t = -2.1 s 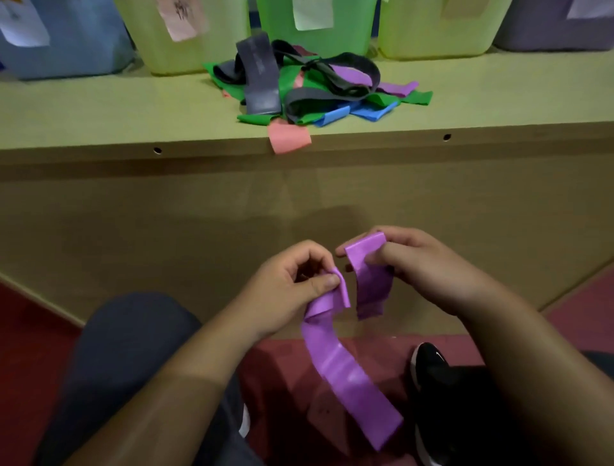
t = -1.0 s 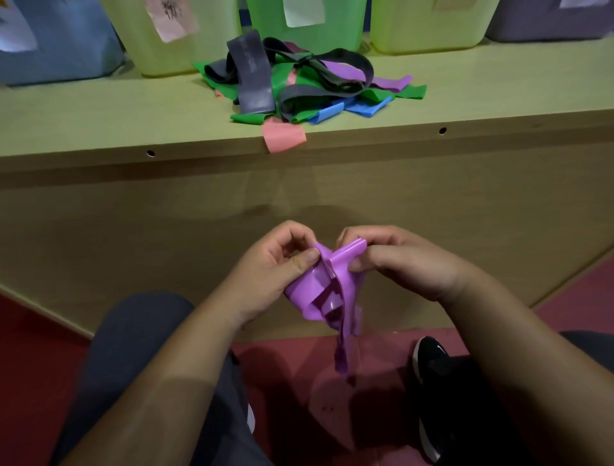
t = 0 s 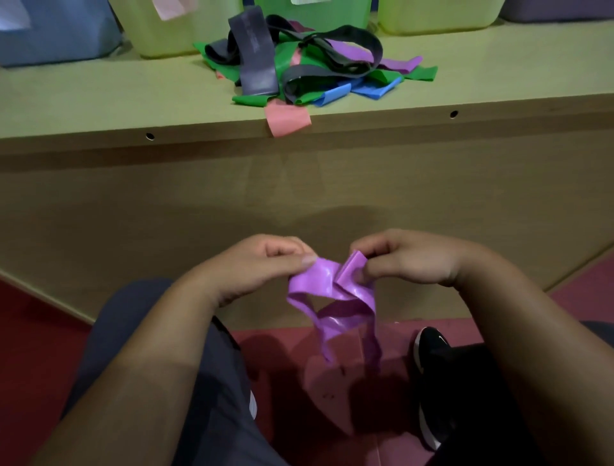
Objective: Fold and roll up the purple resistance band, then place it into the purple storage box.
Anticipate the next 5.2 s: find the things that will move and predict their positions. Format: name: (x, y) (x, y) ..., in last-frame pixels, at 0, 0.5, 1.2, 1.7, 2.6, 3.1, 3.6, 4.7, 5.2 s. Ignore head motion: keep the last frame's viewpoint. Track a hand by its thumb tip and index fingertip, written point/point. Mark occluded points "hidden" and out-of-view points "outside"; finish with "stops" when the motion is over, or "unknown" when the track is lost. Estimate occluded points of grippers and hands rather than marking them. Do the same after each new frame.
stack of purple resistance bands: (363, 293) (406, 282) (355, 274) (336, 283) (325, 291) (317, 297) (316, 289) (320, 284) (319, 283)
purple resistance band: (315, 286) (310, 297) (332, 278) (301, 265) (297, 290) (288, 278) (294, 281) (313, 282) (304, 288)
left hand: (315, 262)/(301, 280) (312, 273)/(271, 294) (306, 236)/(312, 242) (299, 238)/(300, 238) (294, 245)/(298, 242) (290, 233)/(296, 235) (292, 232)/(299, 232) (305, 248)/(312, 245) (292, 237)/(307, 232)
right hand: (358, 277)/(355, 283) (376, 259)/(371, 264) (346, 243)/(333, 243) (337, 258)/(320, 253) (316, 266)/(316, 266) (311, 271)/(304, 258) (308, 265)/(302, 256) (311, 258)/(313, 264) (312, 254)/(318, 248)

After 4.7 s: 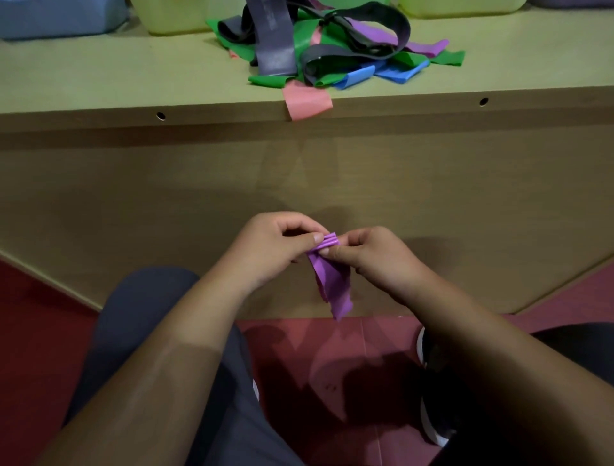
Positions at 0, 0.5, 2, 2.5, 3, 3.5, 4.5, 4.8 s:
stack of purple resistance bands: (333, 276) (332, 275) (343, 245) (353, 237) (354, 238) (347, 234) (346, 224) (346, 228)
left hand: (319, 238)/(327, 236) (306, 227)/(322, 222) (321, 222)/(318, 221) (340, 240)/(342, 226) (347, 245)/(335, 248) (335, 238)/(327, 239) (334, 228)/(329, 228) (332, 228)/(327, 225)
right hand: (324, 249)/(325, 255) (326, 245)/(331, 239) (352, 208)/(338, 206) (360, 197)/(343, 205) (362, 196)/(347, 197) (362, 194)/(347, 200) (369, 192)/(354, 199) (369, 191)/(353, 196)

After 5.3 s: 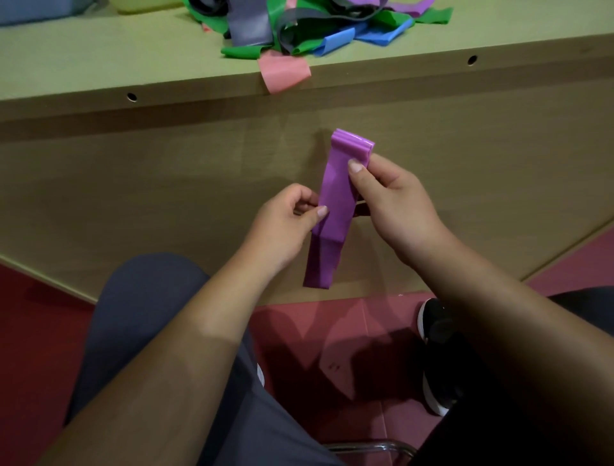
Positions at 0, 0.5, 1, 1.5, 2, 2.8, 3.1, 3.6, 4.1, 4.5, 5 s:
stack of purple resistance bands: (337, 207) (340, 204) (339, 199) (334, 203) (337, 204) (349, 204) (359, 196) (364, 213) (374, 173) (379, 137) (400, 145)
left hand: (322, 210)/(319, 209) (325, 209)/(318, 214) (322, 208)/(315, 210) (319, 207)/(313, 208) (323, 207)/(314, 202) (334, 214)/(332, 224) (351, 228)/(354, 226) (355, 234)/(362, 229) (351, 231)/(362, 218) (326, 177)/(336, 154) outside
right hand: (353, 166)/(337, 173) (353, 165)/(337, 170) (358, 158)/(343, 163) (353, 162)/(338, 164) (356, 158)/(341, 159) (362, 156)/(345, 159) (374, 148)/(356, 147) (382, 146)/(368, 136) (404, 87)/(392, 68) (407, 60)/(390, 45) (438, 39)/(426, 31)

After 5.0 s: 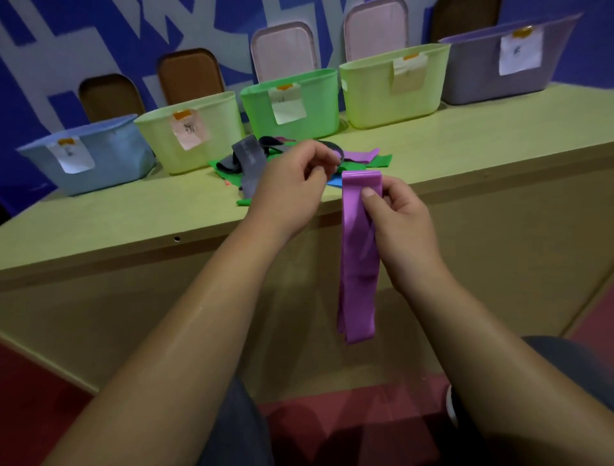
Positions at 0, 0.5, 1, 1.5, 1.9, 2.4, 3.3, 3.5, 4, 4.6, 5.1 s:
stack of purple resistance bands: (360, 257) (406, 238) (415, 234) (390, 257) (374, 275) (350, 327) (344, 376) (359, 363) (352, 371) (365, 363) (374, 357)
purple resistance band: (357, 155) (353, 130) (349, 102) (315, 57) (308, 182) (307, 249) (297, 323) (305, 338) (304, 349) (317, 343) (318, 332)
left hand: (315, 173)/(334, 163) (363, 149)/(378, 143) (342, 97)/(357, 81) (271, 29)/outside (265, 179)/(269, 158) (276, 297)/(280, 285) (295, 317)/(289, 310) (303, 319)/(297, 314) (301, 323)/(301, 316) (308, 330)/(305, 310) (315, 319)/(323, 314)
right hand: (369, 192)/(362, 188) (416, 182)/(410, 176) (426, 178)/(420, 173) (390, 195)/(383, 183) (369, 227)/(359, 221) (337, 297)/(325, 303) (295, 331)/(310, 339) (300, 330)/(319, 339) (306, 333)/(319, 346) (317, 325)/(326, 335) (321, 311)/(325, 326)

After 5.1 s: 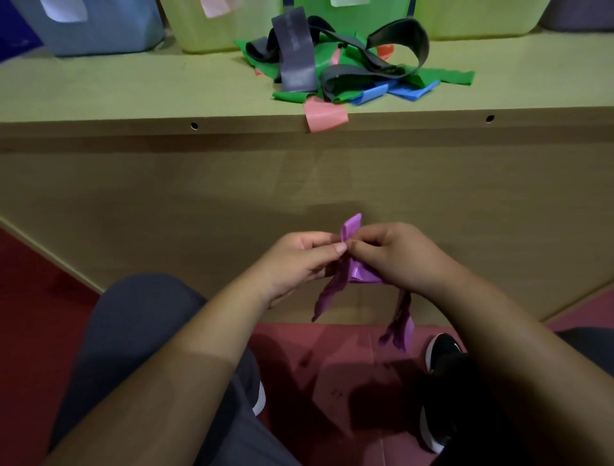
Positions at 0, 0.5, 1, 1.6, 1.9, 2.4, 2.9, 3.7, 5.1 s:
stack of purple resistance bands: (401, 300) (397, 296) (397, 293) (415, 300) (408, 297) (408, 293) (389, 292) (406, 284) (415, 290)
purple resistance band: (341, 264) (345, 266) (340, 257) (336, 252) (335, 250) (330, 241) (327, 244) (328, 235) (326, 264)
left hand: (340, 250)/(348, 247) (343, 256)/(347, 248) (333, 249)/(339, 243) (307, 242)/(311, 234) (313, 240)/(331, 222) (313, 235)/(326, 223) (314, 228)/(326, 214) (313, 232)/(311, 201) (313, 257)/(313, 247)
right hand: (350, 243)/(351, 259) (352, 242)/(353, 257) (352, 241)/(352, 256) (368, 254)/(376, 264) (356, 248)/(366, 263) (353, 229)/(351, 235) (342, 241)/(338, 235) (353, 235)/(362, 236) (359, 213)/(379, 260)

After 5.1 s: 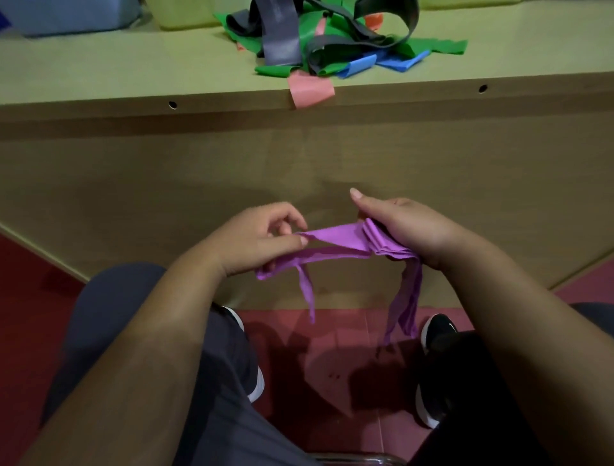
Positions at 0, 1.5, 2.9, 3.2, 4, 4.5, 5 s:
stack of purple resistance bands: (408, 269) (397, 284) (373, 279) (353, 273) (341, 266) stops
purple resistance band: (317, 247) (299, 274) (311, 278) (308, 264) (323, 270) (315, 271) (315, 273)
left hand: (303, 240)/(303, 230) (309, 244)/(313, 243) (306, 241)/(305, 244) (301, 238)/(302, 238) (313, 230)/(315, 229) (310, 231)/(316, 232) (305, 246)/(324, 225)
right hand: (349, 193)/(371, 240) (331, 233)/(329, 252) (339, 244)/(343, 255) (340, 255)/(331, 247) (328, 245)/(327, 237) (328, 243)/(327, 239) (329, 237)/(327, 223)

